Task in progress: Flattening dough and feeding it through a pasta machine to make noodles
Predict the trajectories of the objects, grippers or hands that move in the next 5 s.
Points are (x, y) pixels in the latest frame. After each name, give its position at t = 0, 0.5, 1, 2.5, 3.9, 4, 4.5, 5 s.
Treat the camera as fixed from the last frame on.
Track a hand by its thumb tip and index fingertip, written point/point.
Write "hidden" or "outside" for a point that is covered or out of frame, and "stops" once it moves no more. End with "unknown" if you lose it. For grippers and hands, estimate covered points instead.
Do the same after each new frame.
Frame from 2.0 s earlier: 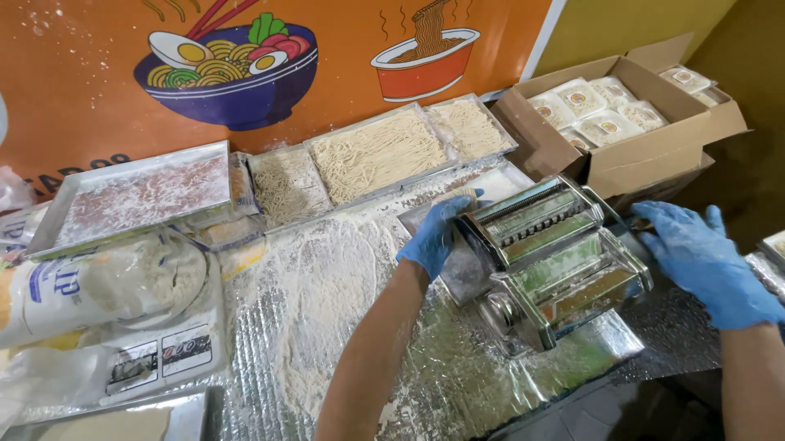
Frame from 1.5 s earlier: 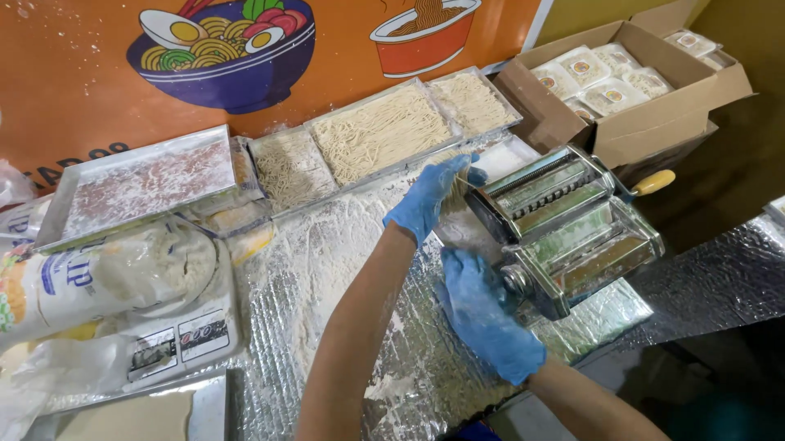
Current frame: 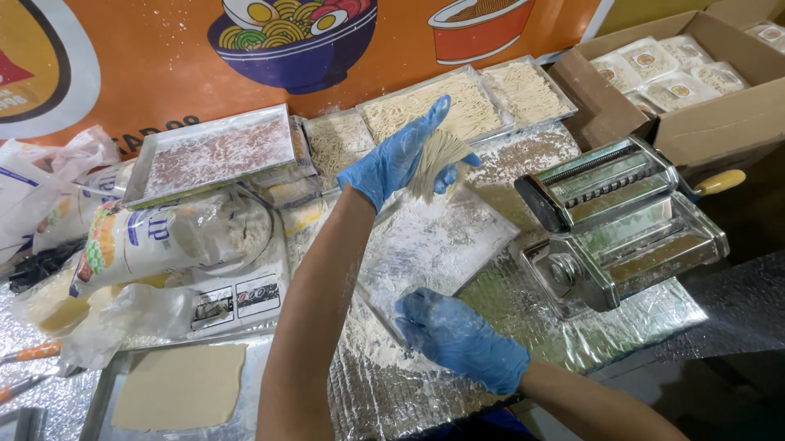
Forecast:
bunch of cut noodles: (438, 159) (414, 207) (399, 222) (386, 234) (405, 217) (406, 216) (404, 216) (404, 208)
left hand: (445, 100)/(474, 162) (365, 176)/(404, 163) (379, 193)/(397, 180) (373, 244)/(359, 240) (388, 275)/(377, 271) (391, 261)/(377, 254) (388, 253)/(382, 247) (387, 246)/(380, 242)
right hand: (399, 319)/(403, 317) (440, 308)/(434, 302) (426, 217)/(421, 195) (392, 209)/(391, 206) (454, 205)/(454, 203) (447, 191)/(444, 194) (433, 207)/(424, 213) (427, 212)/(419, 220)

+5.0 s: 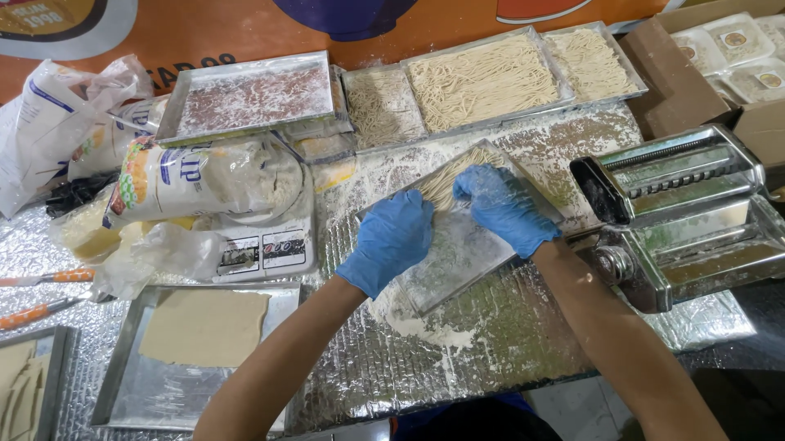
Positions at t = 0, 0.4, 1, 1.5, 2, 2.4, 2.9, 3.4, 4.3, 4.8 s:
bunch of cut noodles: (444, 183) (446, 185) (444, 185) (453, 183) (453, 183) (390, 230) (466, 213) (540, 164) stops
floured metal tray: (460, 230) (460, 230) (460, 230) (466, 225) (487, 217) (467, 254) (464, 254) (482, 237) (551, 197) (551, 200)
left hand: (422, 220)/(414, 215) (411, 221)/(405, 220) (407, 233)/(390, 227) (403, 233)/(395, 232) (411, 236)/(387, 251) (498, 181)/(479, 180) (487, 180)/(474, 179) (439, 174)/(431, 168) (348, 228)/(341, 206) (203, 351)/(188, 336)
right hand: (467, 189)/(457, 197) (483, 189)/(473, 194) (484, 194)/(484, 191) (454, 303)/(466, 290) (471, 279)/(477, 280) (473, 330)/(445, 319) (458, 327)/(448, 326) (472, 293)/(466, 297) (502, 264)/(510, 260) (473, 278)/(476, 255)

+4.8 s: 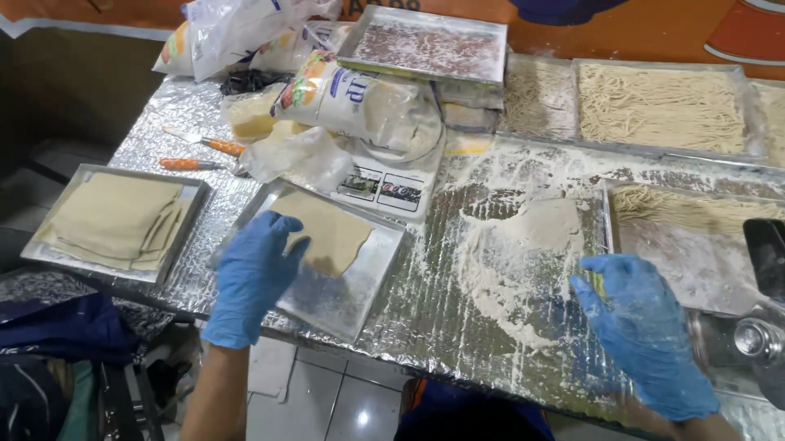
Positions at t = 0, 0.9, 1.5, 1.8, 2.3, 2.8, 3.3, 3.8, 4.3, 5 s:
floured metal tray: (693, 249) (693, 249) (693, 249) (693, 249) (693, 249) (693, 249) (693, 249) (693, 249) (710, 234) (706, 228)
flat dough sheet: (321, 229) (306, 222) (237, 148) (38, 33) (177, 157) (440, 206) (538, 191) (544, 176) (527, 207) (524, 205)
shiny metal tray: (313, 257) (302, 253) (314, 258) (375, 185) (395, 17) (395, 26) stops
left hand: (307, 242)/(301, 224) (325, 261)/(325, 247) (144, 121)/(159, 105) outside (48, 53)/(96, 46) (420, 140)/(426, 150) (545, 146)/(542, 144) (512, 198)/(516, 199) (502, 243)/(512, 220) (513, 197)/(497, 153)
right hand: (578, 283)/(589, 263) (341, 351)/(355, 314) (368, 322)/(343, 315) (496, 234)/(469, 244) (465, 47)/(445, 50) (502, 123)/(424, 119) (586, 166)/(584, 161) (559, 217)/(557, 209) (615, 248)/(627, 236) (574, 180)/(590, 143)

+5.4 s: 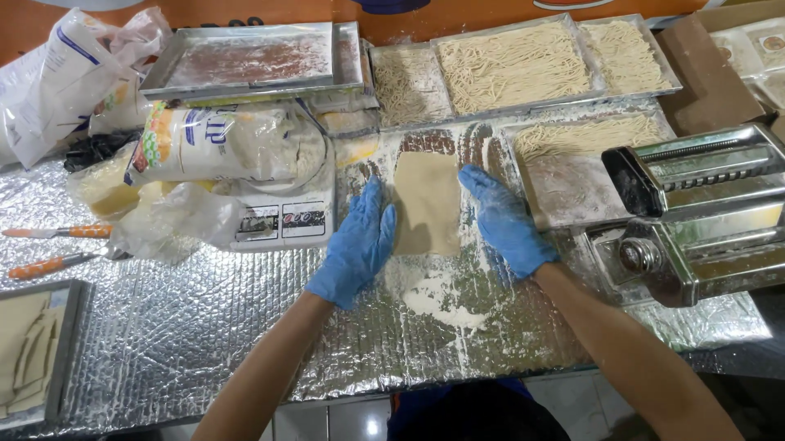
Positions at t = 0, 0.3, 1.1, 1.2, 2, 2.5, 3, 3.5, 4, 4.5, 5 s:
flat dough sheet: (427, 203) (427, 203) (427, 203) (427, 203) (427, 203) (423, 191) (421, 198) (421, 207) (437, 228) (437, 228) (440, 238)
left hand: (401, 208)/(385, 181) (386, 267)/(381, 239) (404, 300)/(399, 266) (412, 298)/(404, 265) (406, 232)/(401, 200) (419, 248)/(407, 216) (418, 252)/(406, 221) (389, 234)/(385, 212) (407, 207)/(379, 178) (408, 185)/(413, 154) (416, 208)/(403, 170)
right hand: (496, 213)/(464, 189) (477, 266)/(465, 231) (438, 272)/(422, 254) (434, 264)/(416, 249) (413, 225)/(412, 192) (384, 194)/(385, 163) (399, 172)/(402, 142) (405, 187)/(404, 154) (452, 166)/(467, 136) (442, 193)/(435, 164) (407, 231)/(403, 197)

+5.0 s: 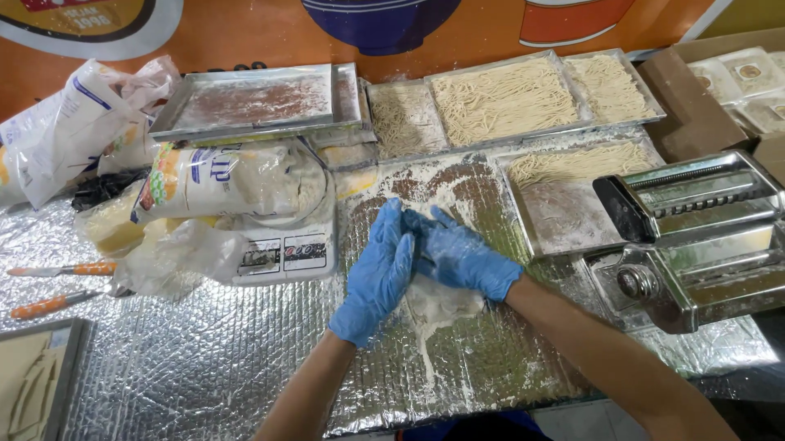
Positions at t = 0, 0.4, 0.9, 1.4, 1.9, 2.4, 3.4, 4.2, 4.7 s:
flat dough sheet: (439, 269) (434, 261) (437, 260) (440, 256) (443, 261) (445, 258) (437, 237) stops
left hand: (415, 241)/(401, 204) (422, 273)/(422, 235) (406, 264)/(420, 231) (442, 307)/(416, 230) (441, 302)/(413, 225) (429, 260)/(415, 218) (387, 229)/(375, 199) (412, 262)/(402, 218) (428, 278)/(411, 236)
right hand: (407, 263)/(402, 229) (433, 283)/(429, 244) (425, 340)/(419, 287) (440, 329)/(446, 273) (419, 214)/(424, 184) (466, 223)/(455, 205) (426, 195)/(421, 189) (435, 292)/(431, 267) (412, 233)/(416, 198)

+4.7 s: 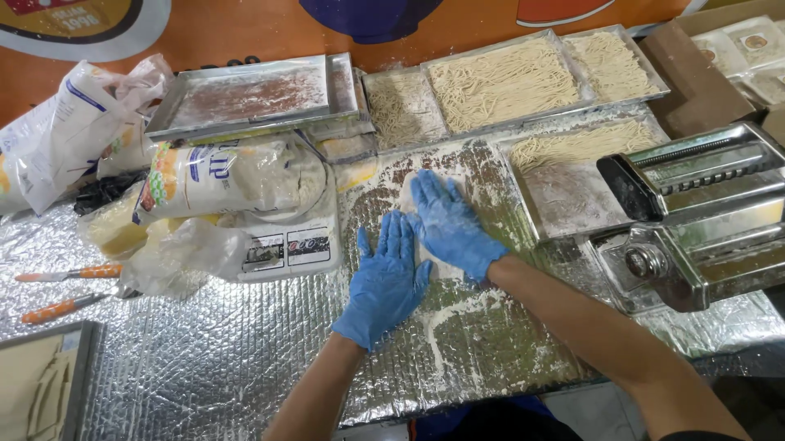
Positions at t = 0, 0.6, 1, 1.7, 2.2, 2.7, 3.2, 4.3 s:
flat dough sheet: (439, 227) (432, 224) (432, 224) (432, 222) (430, 222) (431, 223) (430, 220) (440, 159)
left hand: (433, 266)/(413, 225) (430, 260)/(398, 223) (401, 228)/(387, 196) (408, 244)/(419, 221) (389, 230)/(404, 201) (444, 273)/(446, 241) (394, 225)/(440, 269) (431, 146)/(448, 150)
right hand: (414, 222)/(418, 187) (418, 211)/(421, 175) (418, 266)/(419, 224) (446, 311)/(434, 258) (395, 302)/(383, 259) (437, 192)/(444, 162) (432, 182)/(432, 176) (420, 212)/(428, 221)

